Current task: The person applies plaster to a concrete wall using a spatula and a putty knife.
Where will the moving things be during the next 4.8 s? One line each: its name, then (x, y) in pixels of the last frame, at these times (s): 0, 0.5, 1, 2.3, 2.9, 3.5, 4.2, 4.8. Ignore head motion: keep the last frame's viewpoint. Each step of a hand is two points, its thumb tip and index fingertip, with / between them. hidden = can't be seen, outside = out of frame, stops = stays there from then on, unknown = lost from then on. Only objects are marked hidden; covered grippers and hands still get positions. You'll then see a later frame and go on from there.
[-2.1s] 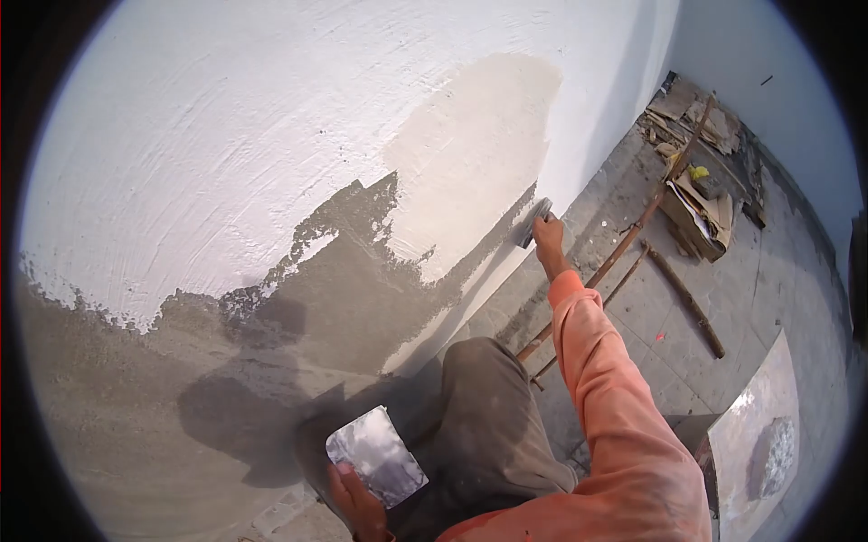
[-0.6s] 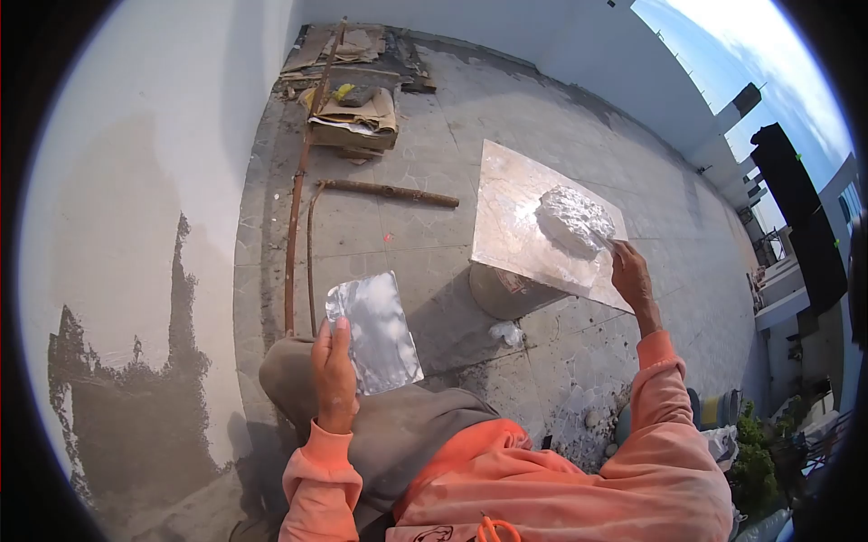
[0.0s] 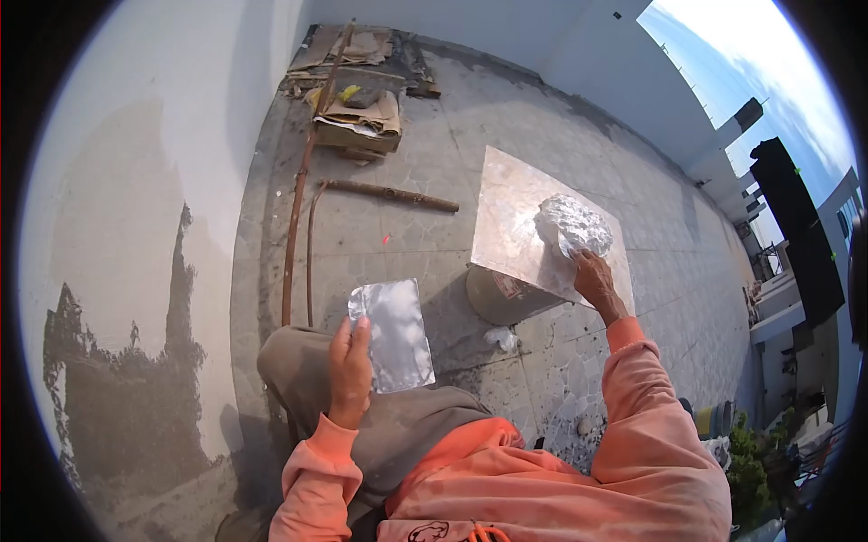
small metal putty knife blade: (571, 249) (575, 243) (565, 251) (580, 257) (584, 254) (580, 254) (557, 256) (546, 248)
left hand: (362, 319)/(375, 315) (371, 323)/(383, 328) stops
right hand: (582, 262)/(572, 250) (591, 250)/(581, 244) (585, 253)/(576, 249) (600, 262)/(593, 253) (605, 261)/(595, 254) (601, 256)/(596, 253) (578, 256)/(572, 255) (562, 251)/(558, 247)

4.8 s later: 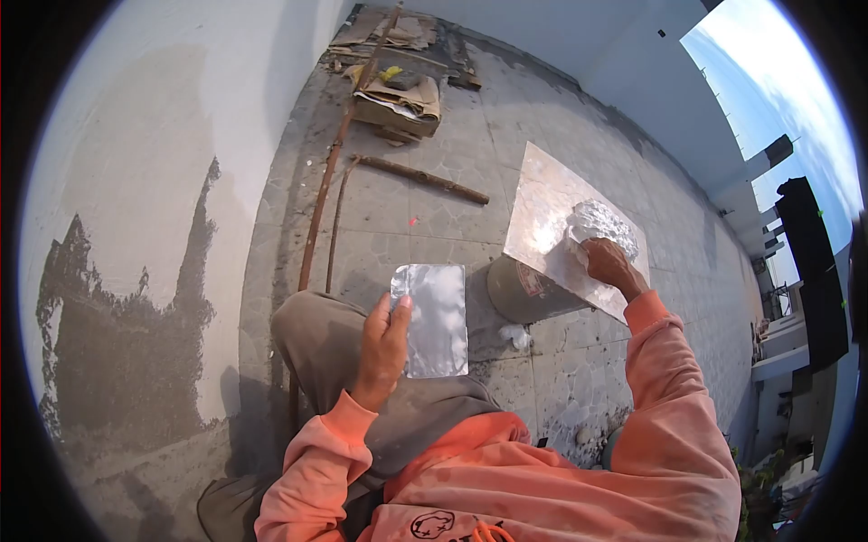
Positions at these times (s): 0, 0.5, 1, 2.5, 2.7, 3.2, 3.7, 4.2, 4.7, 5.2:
wide rectangular metal spatula: (430, 321) (427, 318) (428, 319) (427, 317) (427, 318) (460, 278) (536, 238) (542, 249) (532, 253) (535, 250)
small metal putty knife blade: (576, 249) (590, 241) (600, 236) (603, 240) (588, 256) (600, 246) (617, 258) (624, 272) (628, 307) (602, 297)
left hand: (407, 298)/(414, 309) (405, 297)/(412, 310) (402, 298)/(411, 309) (400, 297)/(407, 311) (403, 296)/(408, 311) (434, 255)/(441, 272) (513, 209)/(524, 216) (525, 224)/(533, 227) (514, 229)/(523, 231) (515, 223)/(524, 228)
right hand: (593, 255)/(589, 251) (610, 248)/(603, 243) (616, 247)/(612, 242) (618, 249)/(612, 244) (609, 266)/(605, 263) (615, 254)/(609, 249) (625, 276)/(617, 265) (638, 285)/(634, 275) (633, 299)/(636, 305) (618, 291)/(619, 297)

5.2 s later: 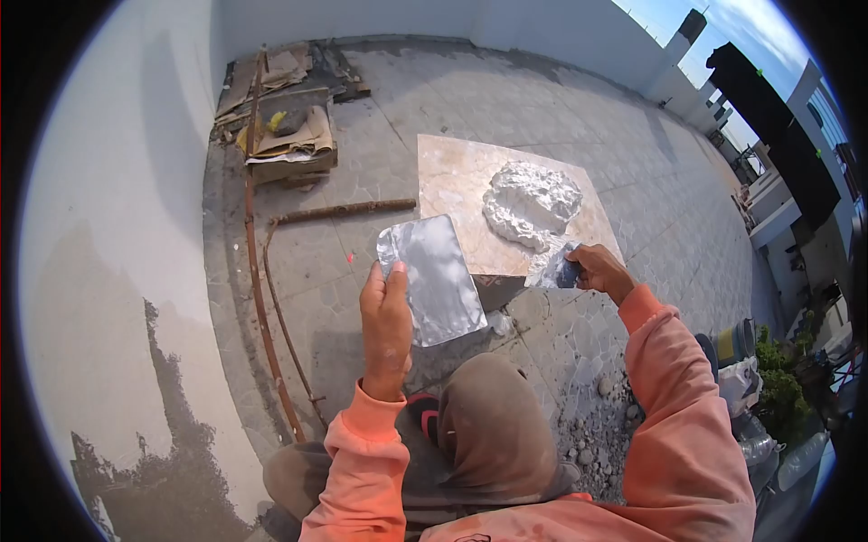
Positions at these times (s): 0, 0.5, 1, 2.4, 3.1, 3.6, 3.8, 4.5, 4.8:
wide rectangular metal spatula: (433, 280) (427, 279) (410, 289) (442, 249) (422, 272) (419, 281) (394, 277) (404, 294) (406, 296)
small metal putty knife blade: (553, 267) (506, 252) (498, 218) (511, 251) (471, 256) (485, 239) (508, 210) (437, 270) (444, 256)
left hand: (398, 264)/(413, 261) (391, 264)/(407, 254) (373, 277)/(387, 263) (403, 239)/(420, 227) (379, 263)/(397, 243) (372, 272)/(390, 250) (344, 269)/(365, 247) (356, 281)/(380, 252) (358, 285)/(380, 254)
right hand: (568, 253)/(571, 259) (529, 251)/(526, 248) (513, 219)/(511, 211) (519, 260)/(508, 235) (502, 279)/(472, 246) (517, 250)/(492, 220) (522, 250)/(516, 238) (449, 311)/(439, 270) (464, 290)/(449, 254)

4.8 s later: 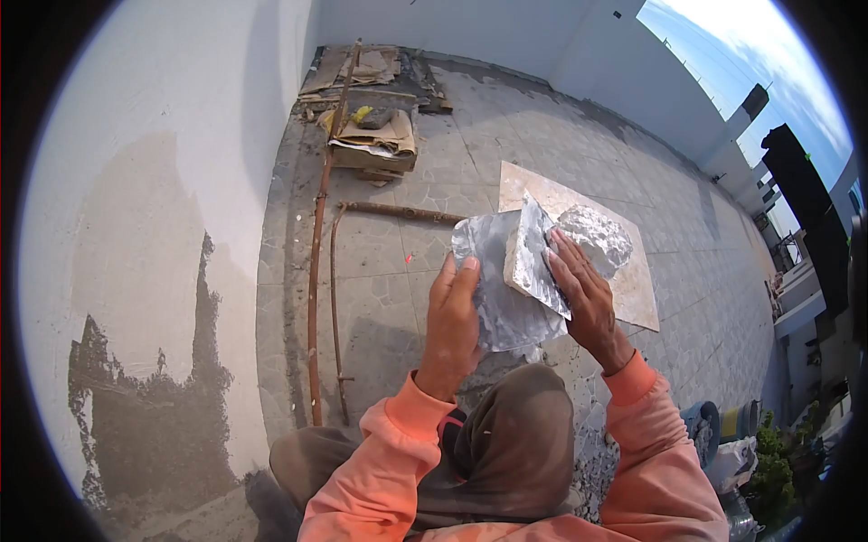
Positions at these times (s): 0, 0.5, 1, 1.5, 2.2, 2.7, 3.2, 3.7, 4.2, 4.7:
wide rectangular metal spatula: (507, 279) (481, 269) (500, 293) (450, 269) (434, 269) (448, 271) (442, 273) (468, 273) (449, 280) (473, 280)
small metal putty knife blade: (540, 257) (591, 240) (544, 238) (555, 271) (536, 325) (517, 265) (516, 257) (538, 322) (609, 243) (578, 280)
left hand: (473, 259)/(491, 242) (434, 250)/(455, 236) (465, 270)/(485, 265) (420, 252)/(446, 246) (406, 253)/(431, 248) (413, 255)/(437, 251) (399, 255)/(428, 250) (431, 262)/(458, 258) (401, 264)/(424, 257) (435, 263)/(452, 254)
right hand: (544, 291)/(549, 254) (607, 260)/(595, 255) (559, 248)/(554, 235) (576, 240)/(554, 251) (542, 279)/(543, 305) (520, 292)/(516, 256) (541, 275)/(518, 247) (522, 350)/(537, 315) (623, 256)/(622, 247) (600, 276)/(595, 277)

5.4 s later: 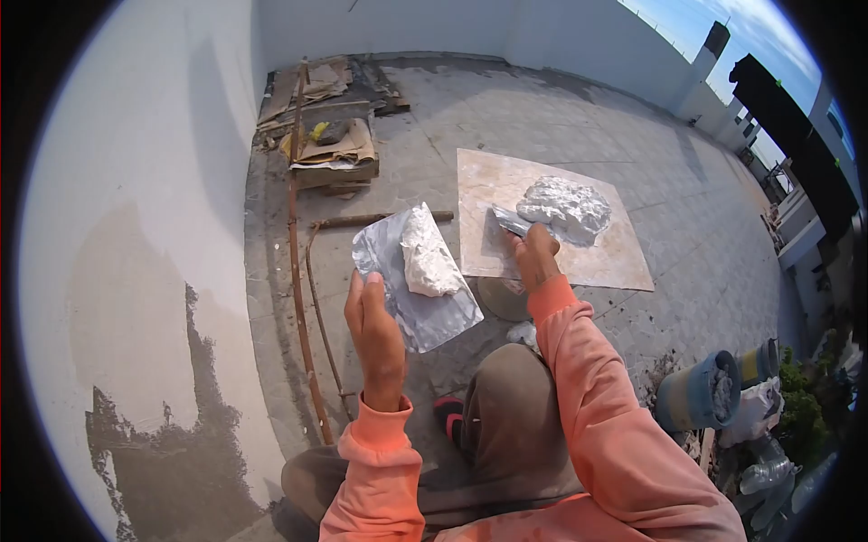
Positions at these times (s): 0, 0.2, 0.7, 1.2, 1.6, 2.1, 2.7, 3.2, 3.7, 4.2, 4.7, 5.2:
wide rectangular metal spatula: (416, 279) (411, 281) (401, 283) (408, 283) (415, 283) (431, 282) (448, 284) (457, 286) (418, 284) (390, 284) (361, 300) (332, 309)
small metal putty knife blade: (515, 222) (521, 213) (532, 215) (538, 218) (542, 215) (557, 208) (580, 207) (556, 224) (494, 204) (456, 251) (411, 278) (402, 265)
left hand: (371, 276)/(385, 254) (365, 280)/(379, 256) (355, 284)/(369, 261) (363, 281)/(379, 258) (369, 280)/(385, 258) (385, 276)/(403, 260) (406, 275)/(423, 269) (420, 274)/(440, 268) (379, 272)/(397, 264) (347, 282)/(367, 267) (316, 297)/(339, 277) (283, 317)/(303, 294)
right hand: (531, 222)/(535, 228) (532, 213)/(536, 224) (538, 212)/(542, 218) (546, 220)/(548, 220) (550, 219)/(553, 220) (571, 214)/(567, 208) (596, 205)/(586, 196) (570, 211)/(540, 195) (510, 191)/(503, 183) (470, 252)/(447, 234) (433, 315)/(403, 288) (441, 287)/(398, 264)

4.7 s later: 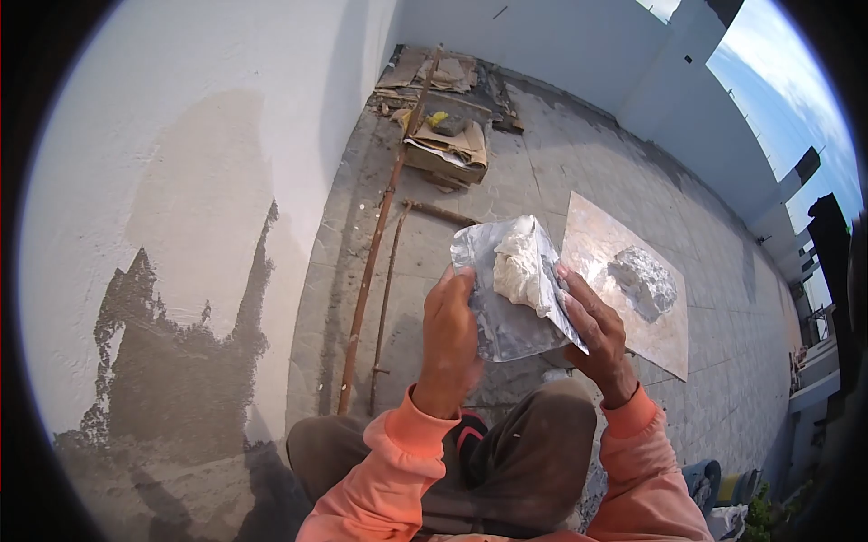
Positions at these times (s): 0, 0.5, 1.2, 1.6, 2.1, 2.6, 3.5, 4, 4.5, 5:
wide rectangular metal spatula: (509, 290) (475, 287) (379, 368) (302, 374) (243, 363) (246, 366) (318, 338) (301, 358) (271, 466) (282, 485)
small metal putty knife blade: (557, 289) (533, 274) (425, 283) (372, 360) (332, 279) (277, 336) (326, 323) (316, 242) (300, 224) (271, 237)
left hand: (468, 270)/(494, 261) (426, 274)/(448, 261) (334, 348)/(363, 337) (260, 361)/(281, 350) (205, 375)/(215, 354) (217, 386)/(219, 358) (290, 351)/(300, 337) (269, 375)/(275, 358) (241, 489)/(239, 457) (256, 511)/(254, 482)
right hand: (552, 327)/(561, 294) (552, 307)/(536, 272) (445, 236)/(423, 258) (355, 314)/(352, 327) (366, 276)/(343, 247) (351, 314)/(282, 316) (341, 285)/(329, 294) (318, 212)/(304, 214) (306, 215)/(304, 212) (271, 237)/(272, 230)

